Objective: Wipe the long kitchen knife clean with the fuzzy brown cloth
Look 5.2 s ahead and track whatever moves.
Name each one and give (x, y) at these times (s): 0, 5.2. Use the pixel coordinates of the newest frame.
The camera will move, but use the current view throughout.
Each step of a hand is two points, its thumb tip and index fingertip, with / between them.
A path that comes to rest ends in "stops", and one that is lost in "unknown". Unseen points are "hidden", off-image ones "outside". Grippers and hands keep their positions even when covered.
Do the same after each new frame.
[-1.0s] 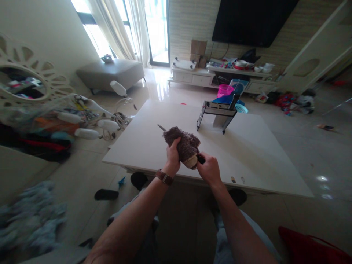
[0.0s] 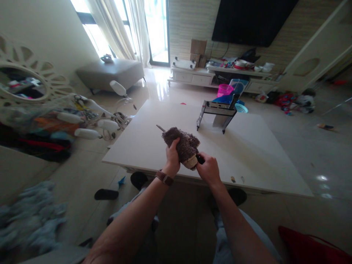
right hand: (194, 159)/(192, 158) (201, 160)/(200, 157)

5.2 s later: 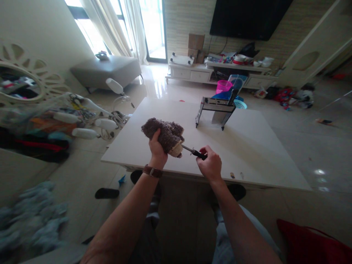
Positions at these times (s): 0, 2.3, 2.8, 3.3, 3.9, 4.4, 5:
fuzzy brown cloth: hidden hidden hidden hidden (184, 143) (190, 145) (192, 142)
long thin black-handled knife: (180, 144) (176, 140) (182, 143) (180, 142) (183, 139) (190, 142) (191, 135)
right hand: (199, 157)/(198, 154) (191, 152)/(191, 153) (199, 152)/(200, 152) (197, 152)/(198, 150) (196, 152)/(197, 152) (202, 156)/(203, 161) (203, 152)/(202, 152)

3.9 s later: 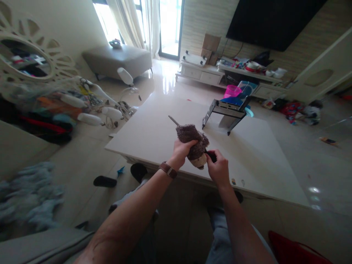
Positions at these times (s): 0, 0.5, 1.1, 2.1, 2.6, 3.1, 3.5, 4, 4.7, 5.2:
fuzzy brown cloth: (193, 142) (200, 146) (202, 142) (208, 145) (202, 143) (208, 146) (205, 145) (206, 144) (207, 145) (200, 140)
long thin black-handled knife: (193, 139) (200, 142) (201, 136) (204, 138) (202, 140) stops
left hand: (198, 140)/(193, 136) (206, 143)/(200, 137) (207, 142)/(202, 135) (212, 147)/(208, 138) (207, 143)/(201, 136) (212, 147)/(206, 141) (210, 145)/(204, 138) (210, 145)/(203, 139) (212, 149)/(207, 141) (204, 140)/(198, 133)
right hand: (205, 153)/(205, 153) (211, 158)/(210, 163) (211, 154)/(210, 153) (215, 157)/(217, 158) (218, 157)/(218, 160) (220, 158)/(218, 159) (219, 157)/(218, 159) (219, 157)/(218, 158) (218, 158)/(219, 158) (220, 158)/(221, 159)

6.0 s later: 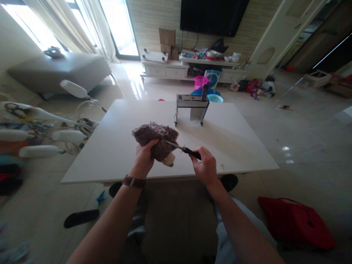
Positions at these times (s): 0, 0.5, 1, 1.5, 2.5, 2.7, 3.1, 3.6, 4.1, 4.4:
fuzzy brown cloth: (157, 141) (147, 138) (145, 138) (158, 141) (156, 141) (150, 139) (153, 141) (166, 146) (168, 148) (169, 148)
left hand: (159, 140)/(154, 134) (151, 136)/(145, 132) (147, 135)/(143, 132) (161, 139)/(156, 135) (159, 138)/(153, 135) (153, 137)/(147, 133) (156, 138)/(151, 135) (168, 142)/(164, 139) stops
right hand: (192, 154)/(192, 155) (200, 151)/(200, 151) (201, 154)/(202, 152) (191, 156)/(191, 155) (191, 153)/(192, 154) (192, 153)/(193, 154) (192, 155)/(194, 155) (188, 155)/(189, 156) stops

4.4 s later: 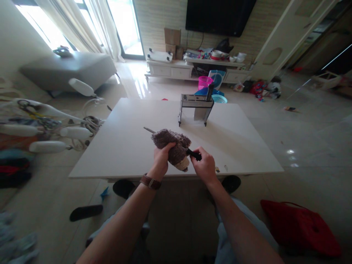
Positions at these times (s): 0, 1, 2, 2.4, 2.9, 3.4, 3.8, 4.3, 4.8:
fuzzy brown cloth: (173, 147) (160, 140) (165, 139) (169, 143) (171, 145) stops
left hand: (175, 142)/(171, 139) (161, 136)/(156, 133) (167, 138)/(162, 133) (171, 140)/(167, 136) (173, 142)/(169, 138) stops
right hand: (191, 155)/(192, 155) (200, 154)/(200, 153) (194, 155)/(195, 154) (193, 156)/(193, 154) stops

